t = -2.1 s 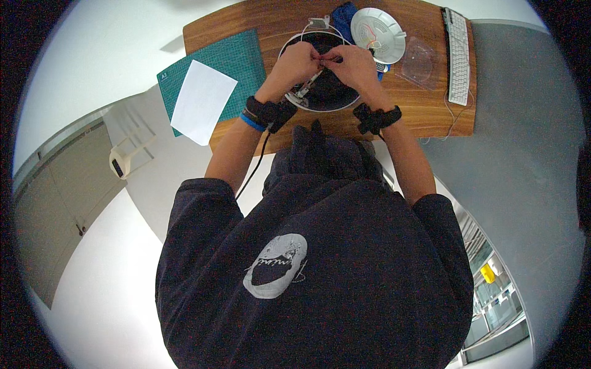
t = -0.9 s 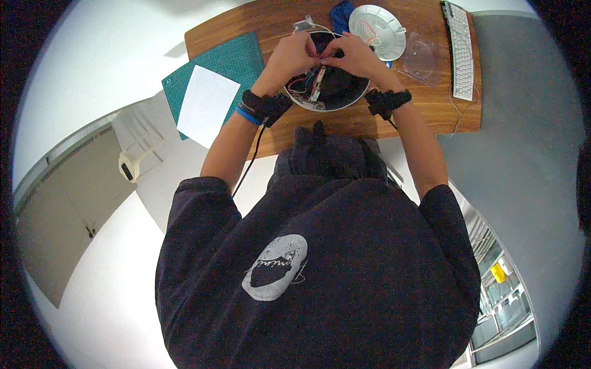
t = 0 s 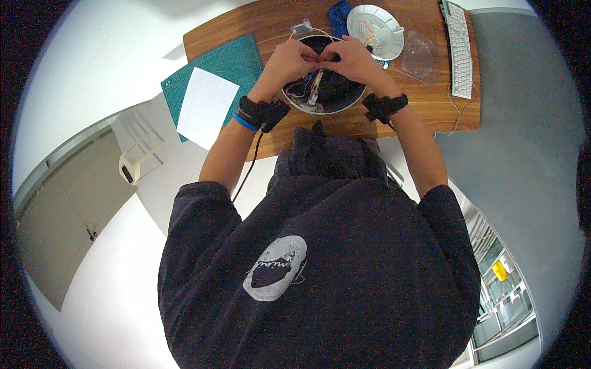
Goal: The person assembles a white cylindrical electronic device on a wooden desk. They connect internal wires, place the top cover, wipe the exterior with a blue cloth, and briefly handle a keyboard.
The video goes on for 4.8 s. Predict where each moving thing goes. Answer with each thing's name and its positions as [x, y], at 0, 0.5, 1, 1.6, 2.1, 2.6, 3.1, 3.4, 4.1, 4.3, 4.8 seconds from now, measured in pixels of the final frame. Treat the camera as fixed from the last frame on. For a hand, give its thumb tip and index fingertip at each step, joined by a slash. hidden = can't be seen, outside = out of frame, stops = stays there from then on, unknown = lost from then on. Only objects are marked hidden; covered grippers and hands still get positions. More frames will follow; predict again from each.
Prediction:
screwdriver with red, white and black handle: [375, 64] [375, 64] [375, 64] [375, 64] [375, 64] [371, 61] [369, 60] [369, 61] [369, 60] [356, 68] [353, 71]
left hand: [319, 66]/[314, 59] [314, 74]/[312, 67] [308, 74]/[305, 71] [301, 79]/[301, 75] [299, 81]/[299, 78] [308, 87]/[306, 83] [313, 87]/[306, 83] [312, 84]/[307, 80] [316, 68]/[312, 66] [317, 69]/[313, 67] [320, 67]/[317, 66]
right hand: [321, 65]/[323, 58] [320, 74]/[320, 69] [318, 79]/[316, 72] [320, 81]/[314, 76] [336, 63]/[334, 48] [335, 51]/[325, 44] [378, 69]/[380, 60] [376, 69]/[379, 57] [379, 66]/[382, 43] [366, 75]/[365, 53] [366, 76]/[364, 55]

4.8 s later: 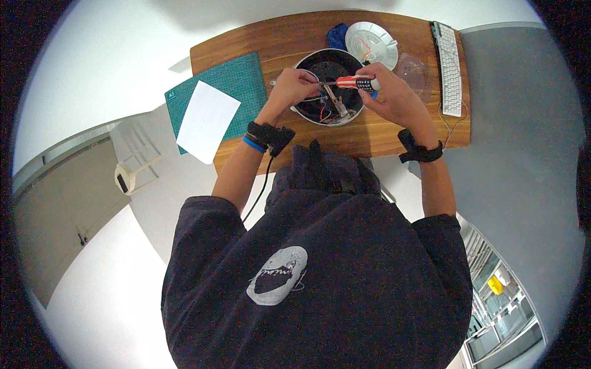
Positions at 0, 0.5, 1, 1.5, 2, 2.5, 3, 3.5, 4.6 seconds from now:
right hand: [362, 93]/[361, 72] [364, 93]/[362, 73] [358, 98]/[361, 76] [355, 97]/[359, 81] [349, 99]/[354, 81] [347, 98]/[354, 79] [353, 89]/[360, 72] [345, 91]/[357, 74] [350, 93]/[358, 73]

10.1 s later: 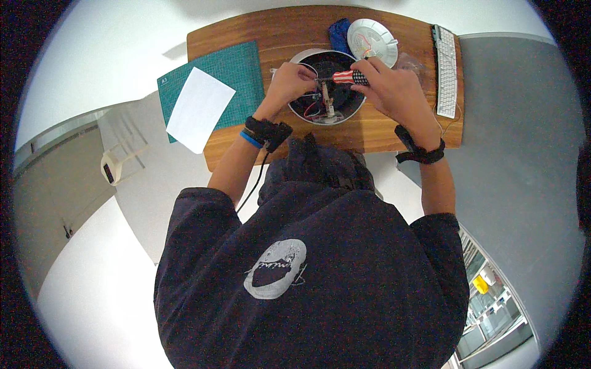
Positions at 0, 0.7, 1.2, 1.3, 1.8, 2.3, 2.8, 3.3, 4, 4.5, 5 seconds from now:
white cylindrical rice cooker: [327, 86] [322, 88] [323, 88] [323, 89] [324, 89] [318, 87] [318, 87] [310, 85] [306, 87] [302, 63] [314, 57]
screwdriver with red, white and black handle: [348, 77] [351, 83] [349, 88] [350, 87] [350, 85] [354, 85] [383, 84] [373, 88] stops
left hand: [314, 85]/[311, 78] [312, 90]/[310, 82] [311, 85]/[308, 80] [311, 85]/[308, 80] [310, 84]/[307, 79] [304, 79]/[301, 75] [301, 77]/[299, 72] [292, 78]/[290, 75] [293, 84]/[287, 83] [271, 85]/[269, 86] [301, 77]/[293, 73]
right hand: [358, 88]/[362, 69] [352, 87]/[362, 73] [352, 95]/[360, 82] [353, 95]/[359, 82] [353, 91]/[359, 75] [363, 89]/[357, 78] [389, 83]/[390, 82] [371, 91]/[377, 85] [338, 63]/[331, 69] [329, 50]/[335, 40] [341, 36]/[345, 28]

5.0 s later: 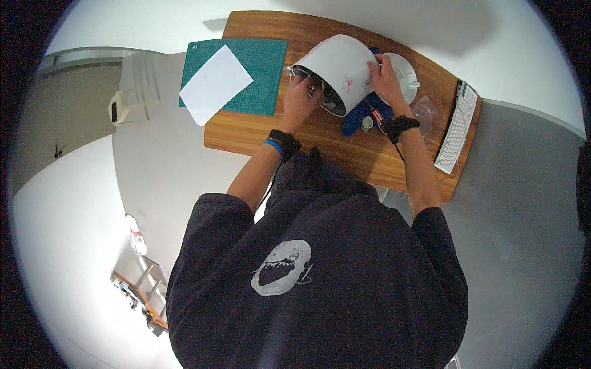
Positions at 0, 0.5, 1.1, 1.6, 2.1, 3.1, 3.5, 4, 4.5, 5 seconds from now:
white cylindrical rice cooker: [336, 74] [340, 70] [337, 70] [332, 79] [324, 81] [324, 80] [323, 80] [326, 81] [333, 71] [337, 79]
left hand: [317, 88]/[312, 82] [322, 65]/[310, 66] [311, 67]/[309, 67] [299, 82]/[300, 72] [293, 88]/[288, 79] [286, 106]/[281, 101] [301, 96]/[299, 85] [294, 73]/[298, 80] [303, 76]/[306, 81] [309, 84]/[308, 88]
right hand: [369, 63]/[375, 56] [380, 59]/[382, 57] [374, 62]/[379, 59] [360, 84]/[370, 71] [353, 81]/[361, 65] [354, 78]/[361, 61] [354, 77]/[360, 62] [347, 87]/[361, 66] [350, 102]/[355, 82] [357, 85]/[370, 67]

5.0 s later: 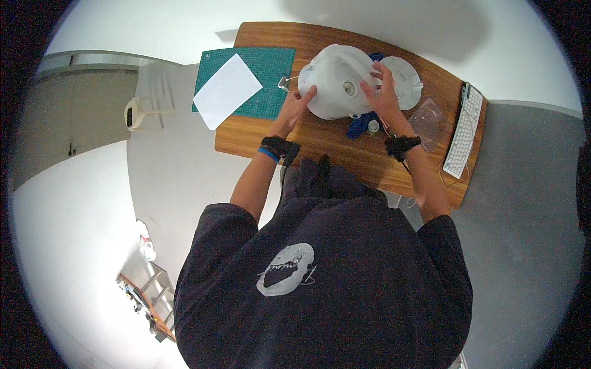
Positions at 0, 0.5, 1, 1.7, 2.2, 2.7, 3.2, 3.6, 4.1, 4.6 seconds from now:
white cylindrical rice cooker: [339, 82] [341, 86] [344, 83] [337, 90] [338, 87] [336, 90] [329, 93] [329, 92] [323, 94] [320, 96]
left hand: [313, 88]/[314, 94] [296, 93]/[285, 80] [308, 96]/[311, 91] [294, 97]/[299, 97] [304, 79]/[314, 83] [300, 82]/[301, 78] [317, 98]/[294, 73] [319, 98]/[303, 71] [338, 109]/[331, 92] [330, 113]/[325, 98]
right hand: [358, 86]/[370, 69] [358, 85]/[368, 77] [363, 80]/[372, 75] [349, 90]/[359, 81] [361, 85]/[363, 80] [337, 92]/[339, 88] [328, 96]/[328, 87] [382, 102]/[386, 90] [380, 107]/[381, 93] [380, 106]/[384, 96]

